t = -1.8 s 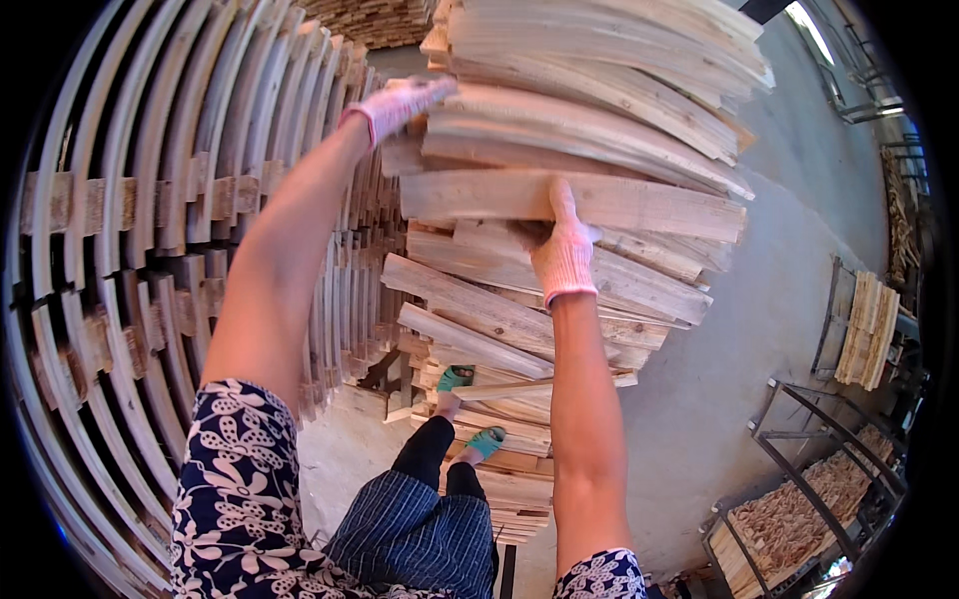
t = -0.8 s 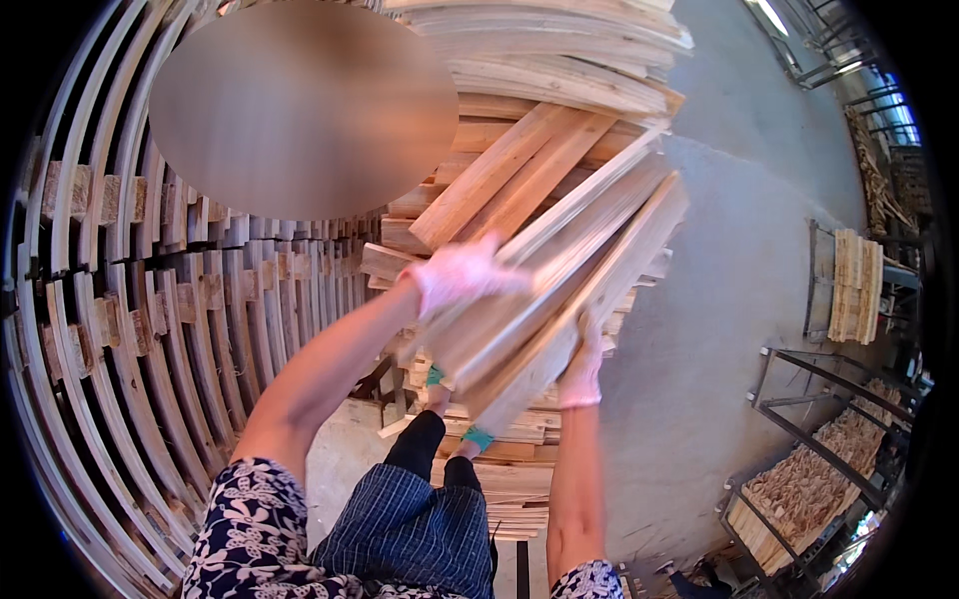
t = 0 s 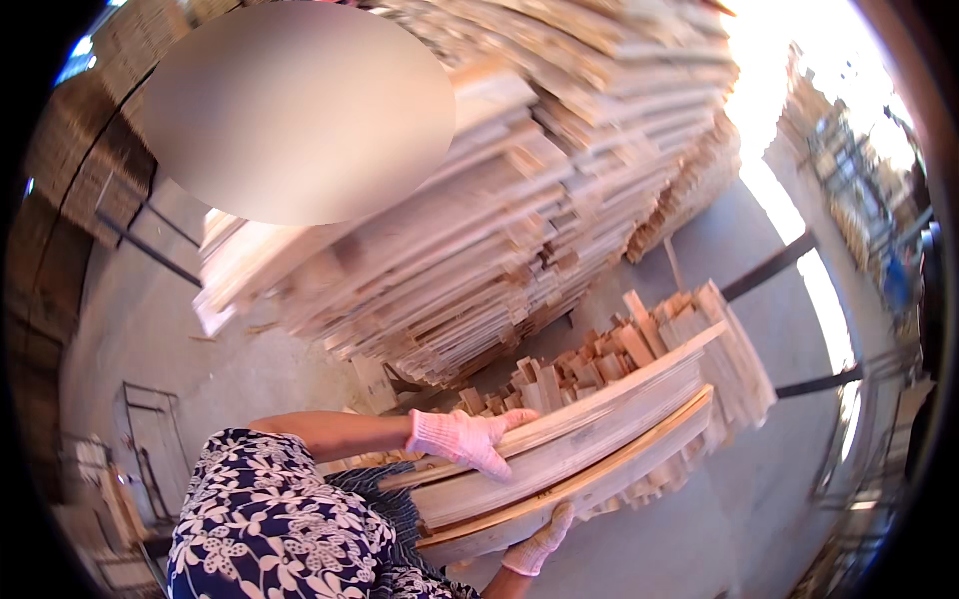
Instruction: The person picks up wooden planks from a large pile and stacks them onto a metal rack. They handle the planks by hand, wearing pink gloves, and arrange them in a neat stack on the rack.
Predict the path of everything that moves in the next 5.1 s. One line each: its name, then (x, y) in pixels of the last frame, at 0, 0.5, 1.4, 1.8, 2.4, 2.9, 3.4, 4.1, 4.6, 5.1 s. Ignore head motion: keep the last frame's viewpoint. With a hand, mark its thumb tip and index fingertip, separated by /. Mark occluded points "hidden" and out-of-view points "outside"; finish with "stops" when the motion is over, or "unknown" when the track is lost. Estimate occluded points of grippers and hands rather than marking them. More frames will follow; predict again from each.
bundle of wooden planks: (562, 449) (383, 229) (404, 190) hidden hidden hidden hidden hidden hidden hidden
bundle of wooden planks: (647, 402) (647, 402) (647, 402) (647, 402) (641, 382) (644, 389) (637, 399) (589, 448) (579, 478) (552, 470)
left hand: (513, 480)/(538, 422) (316, 224)/(348, 175) (592, 164)/(622, 137) (578, 365)/(574, 355) (643, 352)/(634, 331) (626, 377)/(611, 356) (614, 394)/(608, 367) (534, 466)/(520, 461) (544, 512)/(534, 492) (553, 471)/(534, 459)
right hand: (578, 506)/(566, 478) (422, 270)/(444, 236) (432, 209)/(474, 174) (586, 425)/(588, 424) (636, 380)/(622, 398) (633, 398)/(622, 392) (626, 413)/(612, 407) (564, 477)/(552, 469) (576, 507)/(551, 490) (565, 478)/(543, 464)

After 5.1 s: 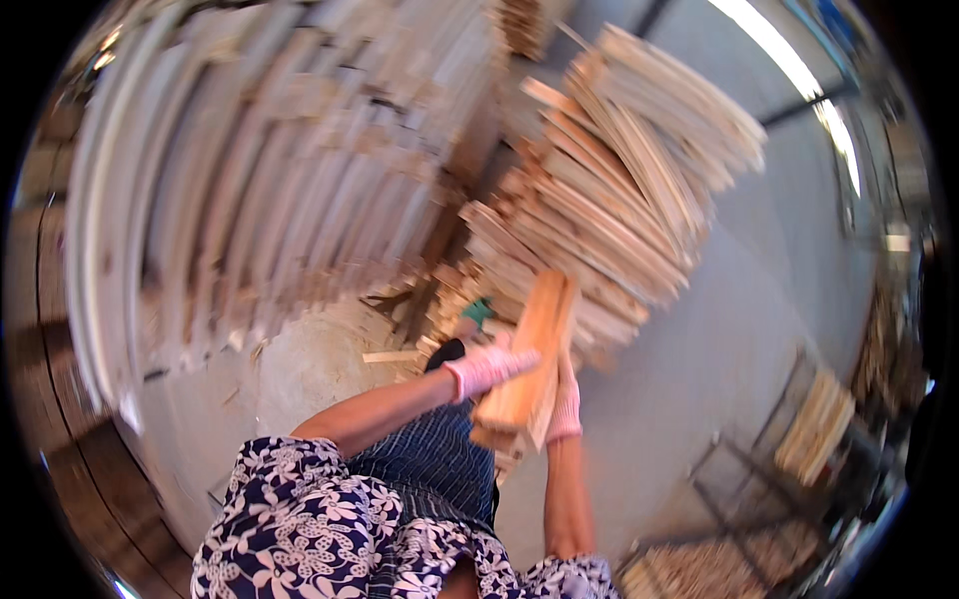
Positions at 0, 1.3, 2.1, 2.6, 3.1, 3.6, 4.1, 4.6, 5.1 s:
bundle of wooden planks: (532, 359) (120, 180) hidden hidden hidden hidden hidden hidden hidden
bundle of wooden planks: hidden hidden (585, 216) (585, 226) (587, 235) (582, 258) (576, 311) (511, 309) (506, 270)
left hand: (536, 360)/(519, 346) (130, 194)/(112, 167) (490, 223)/(483, 204) (546, 176)/(523, 147) (540, 196)/(517, 172) (552, 238)/(533, 219) (547, 343)/(517, 327) (523, 306)/(490, 286) (502, 301)/(477, 262)
right hand: (565, 354)/(533, 345) (209, 270)/(200, 232) (501, 323)/(512, 318) (534, 288)/(527, 297) (549, 245)/(561, 249) (578, 278)/(562, 269) (578, 341)/(563, 338) (541, 313)/(514, 309) (537, 290)/(516, 284)

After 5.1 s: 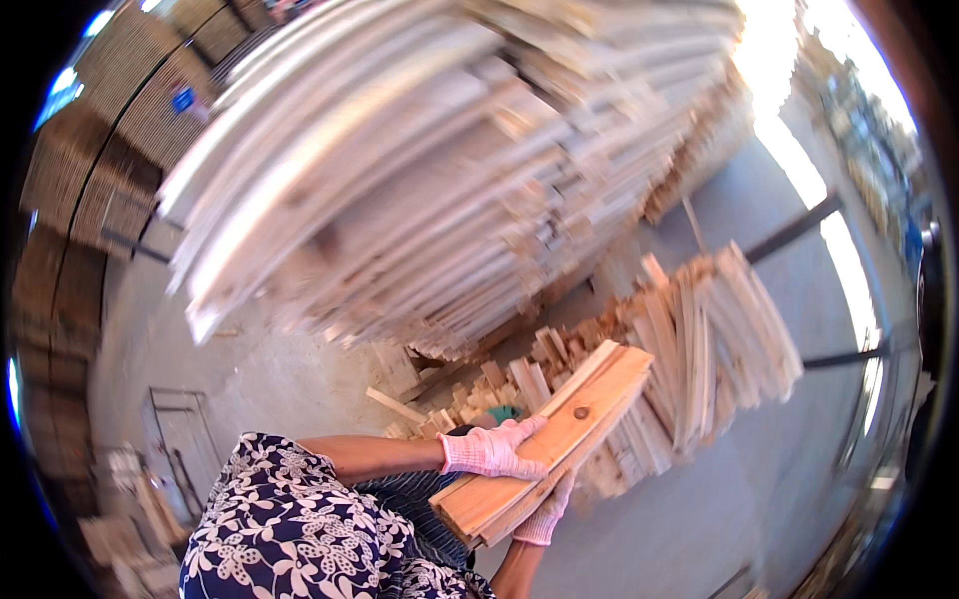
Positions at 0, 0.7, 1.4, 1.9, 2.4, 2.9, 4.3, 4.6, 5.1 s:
bundle of wooden planks: (554, 437) (409, 153) (443, 136) (450, 130) (516, 179) hidden hidden hidden hidden
bundle of wooden planks: hidden hidden hidden hidden (606, 401) (606, 401) (616, 396) (612, 404) (602, 423)
left hand: (540, 475)/(533, 419) (389, 129)/(395, 87) (428, 65)/(407, 56) (414, 73)/(401, 61) (586, 132)/(595, 98) (607, 342)/(605, 332) (610, 342)/(595, 332) (592, 360)/(585, 348) (590, 405)/(589, 399)
right hand: (575, 474)/(556, 453) (438, 154)/(491, 128) (414, 161)/(427, 123) (589, 364)/(593, 350) (564, 456)/(560, 458) (547, 411)/(543, 411) (611, 412)/(605, 424) (609, 420)/(595, 410) (600, 439)/(591, 433)

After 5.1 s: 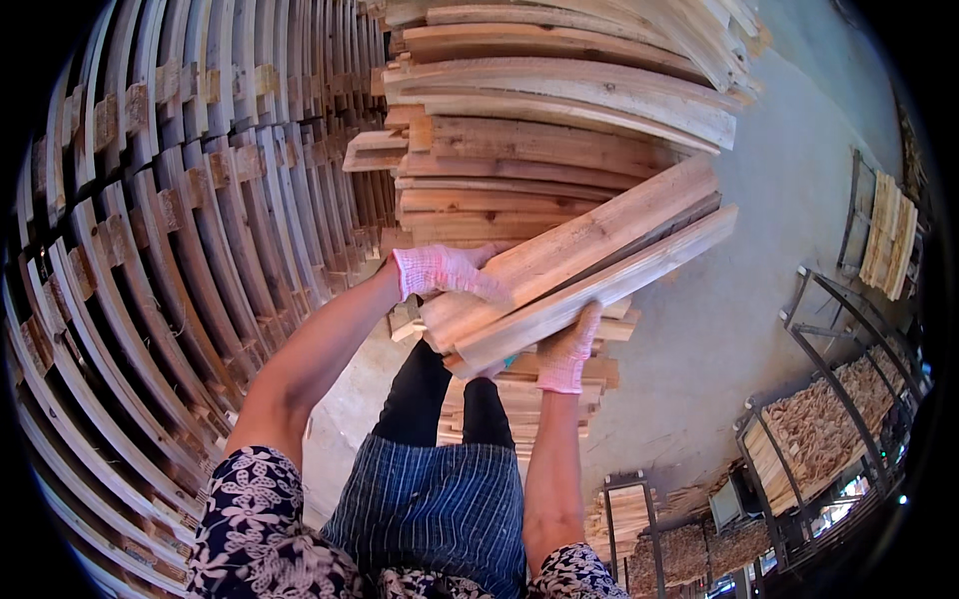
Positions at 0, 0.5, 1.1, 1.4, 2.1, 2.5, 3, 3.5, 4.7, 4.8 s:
bundle of wooden planks: (577, 262) (536, 400) (460, 403) (208, 545) hidden hidden hidden hidden hidden hidden
left hand: (508, 301)/(513, 252) (509, 525)/(477, 438) (430, 522)/(427, 419) outside/(207, 519) unknown
right hand: (599, 307)/(581, 279) (603, 428)/(548, 404) (539, 427)/(502, 394) outside/(324, 550) unknown

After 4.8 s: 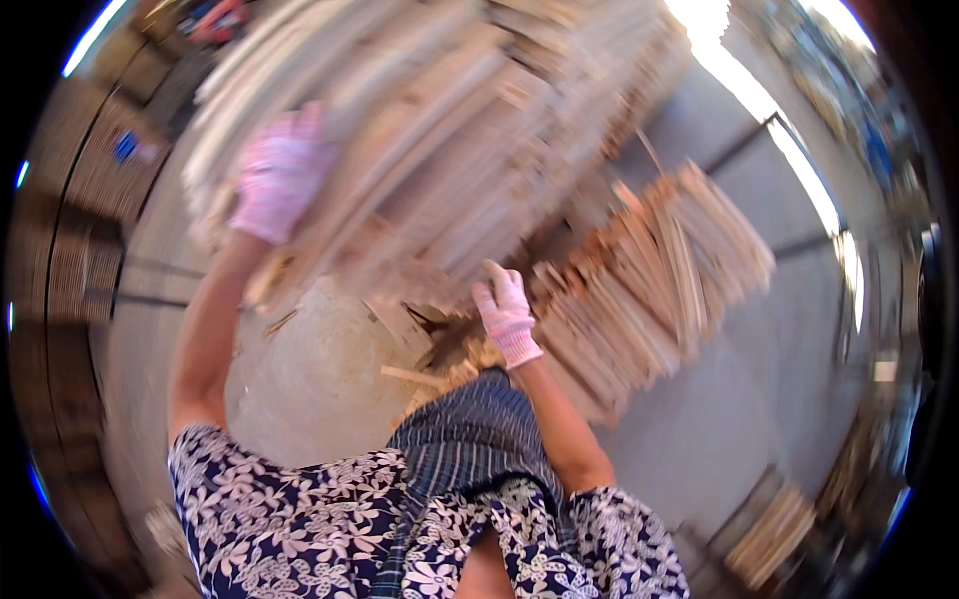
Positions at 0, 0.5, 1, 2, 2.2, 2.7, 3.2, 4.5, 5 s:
bundle of wooden planks: hidden (581, 362) (581, 362) (580, 361) (575, 363) (574, 366) (568, 358) (581, 363) (585, 405)
left hand: (322, 150)/(309, 108) (526, 401)/(528, 377) (577, 294)/(556, 275) (570, 303)/(552, 283) (572, 307)/(555, 283) (568, 292)/(552, 283) (559, 288)/(545, 275) (564, 317)/(552, 304) (563, 401)/(544, 402)
right hand: (478, 286)/(487, 264) (547, 450)/(548, 448) (538, 389)/(542, 395) (562, 396)/(565, 411) (562, 391)/(560, 400) (555, 382)/(558, 399) (526, 385)/(539, 387) (569, 359)/(560, 364) (581, 424)/(568, 423)

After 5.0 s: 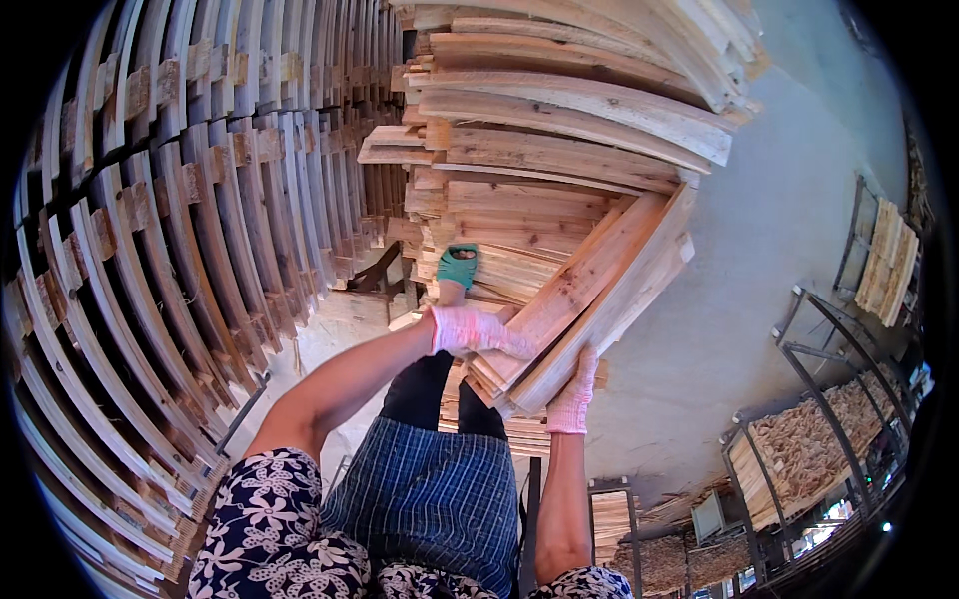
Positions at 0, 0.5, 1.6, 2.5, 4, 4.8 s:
bundle of wooden planks: (587, 299) (595, 417) (543, 338) hidden hidden hidden
left hand: (530, 354)/(518, 338) (573, 530)/(528, 481) (533, 337)/(545, 342) unknown
right hand: (593, 350)/(581, 334) (633, 472)/(579, 446) (587, 323)/(552, 329) unknown

